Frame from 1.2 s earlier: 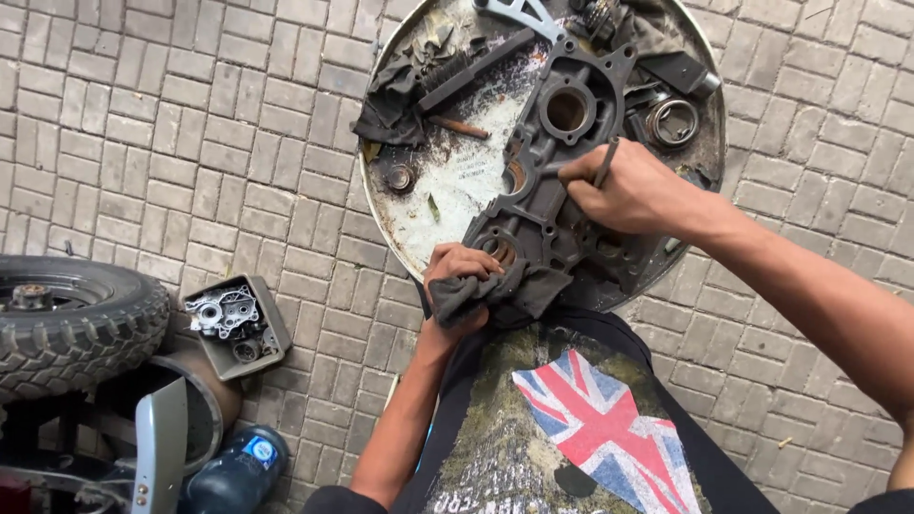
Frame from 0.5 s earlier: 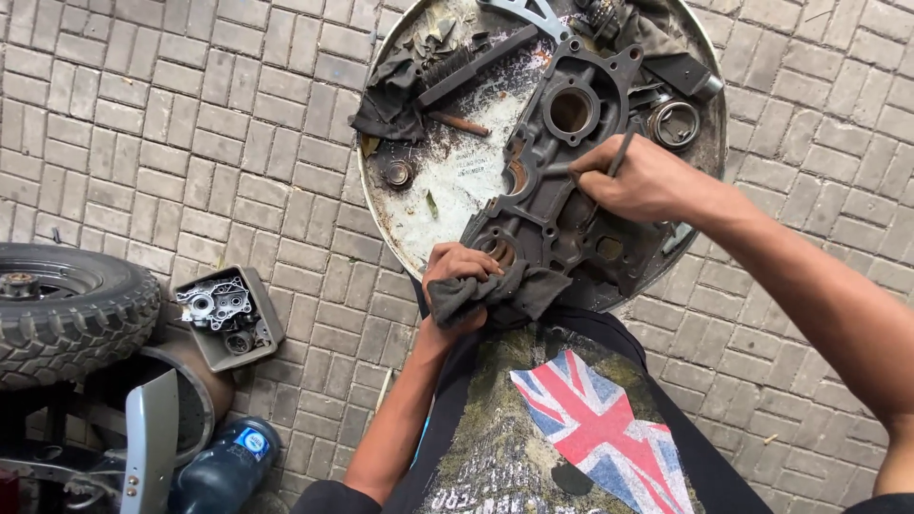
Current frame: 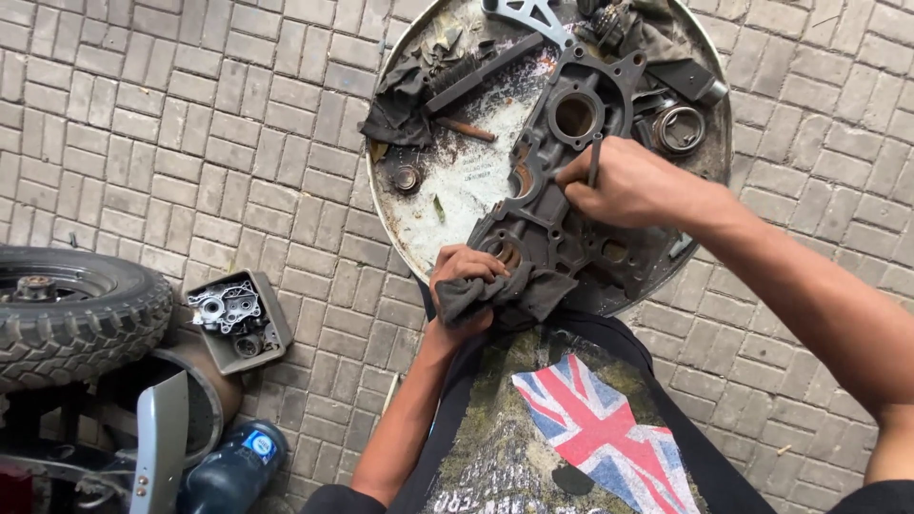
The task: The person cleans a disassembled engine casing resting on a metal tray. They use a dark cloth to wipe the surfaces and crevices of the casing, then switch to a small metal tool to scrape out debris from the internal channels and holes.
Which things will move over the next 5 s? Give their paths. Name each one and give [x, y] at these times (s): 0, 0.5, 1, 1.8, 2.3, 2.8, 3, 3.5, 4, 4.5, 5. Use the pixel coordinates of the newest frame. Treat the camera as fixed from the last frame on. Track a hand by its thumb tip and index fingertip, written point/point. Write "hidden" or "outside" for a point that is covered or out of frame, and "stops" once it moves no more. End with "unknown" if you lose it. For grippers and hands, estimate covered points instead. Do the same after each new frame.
dark cloth rag: [500, 293] [498, 293] [499, 291] [501, 295] [503, 293] [506, 290] [505, 297] [588, 320] [680, 336] [678, 334] [615, 282]
small metal scraper tool: [594, 161] [622, 166] [623, 172] [663, 133] [828, 117] [732, 192] [704, 214] hidden hidden hidden hidden
left hand: [502, 281]/[496, 285] [499, 281]/[495, 287] [501, 279]/[496, 287] [504, 266]/[492, 280] [500, 281]/[493, 278] [508, 277]/[505, 278] [499, 273]/[508, 280] [506, 306]/[506, 331] [598, 389]/[581, 388] [597, 373]/[579, 377] [504, 324]/[510, 299]
right hand: [577, 200]/[566, 208] [587, 205]/[585, 218] [585, 207]/[563, 212] [613, 177]/[603, 187] [804, 79]/[784, 78] [652, 218]/[654, 198] [700, 228]/[702, 206] [671, 360]/[692, 349] [812, 294]/[779, 299] [753, 281]/[726, 275] [631, 206]/[615, 199]

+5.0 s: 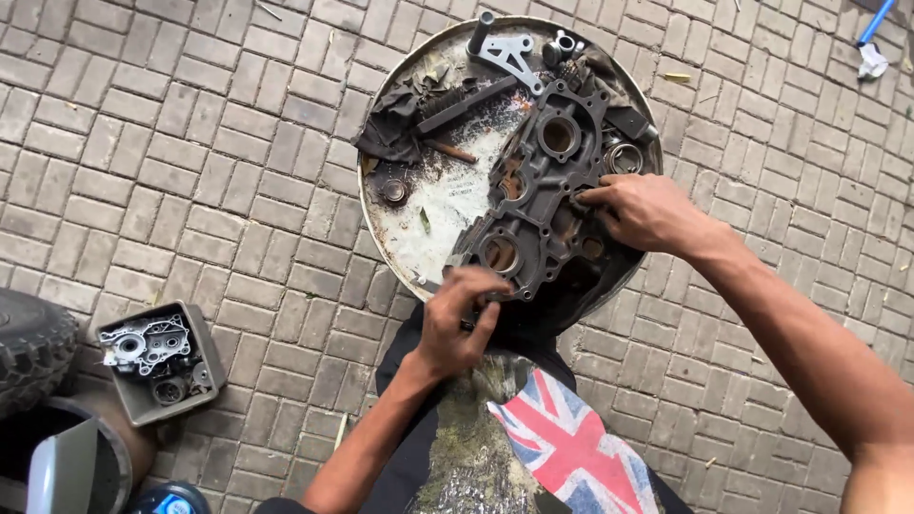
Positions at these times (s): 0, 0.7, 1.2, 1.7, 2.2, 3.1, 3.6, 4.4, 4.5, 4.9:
dark cloth rag: [593, 278] [592, 270] [595, 255] [588, 264] [582, 269] [582, 279] [627, 293] [586, 344] [586, 348] [632, 325]
left hand: [511, 308]/[518, 284] [526, 286]/[518, 234] [525, 289]/[518, 239] [526, 285]/[519, 237] [527, 285]/[520, 240] [519, 290]/[521, 248] [596, 280]/[619, 256] [578, 275]/[581, 281] [567, 274]/[572, 280] [619, 347]/[620, 350]
right hand: [604, 212]/[588, 209] [600, 235]/[588, 231] [607, 222]/[593, 213] [599, 236]/[579, 236] [590, 241]/[574, 240] [600, 266]/[590, 264] [658, 288]/[611, 274] [612, 348]/[586, 348] [605, 394]/[598, 377] [632, 316]/[622, 317]

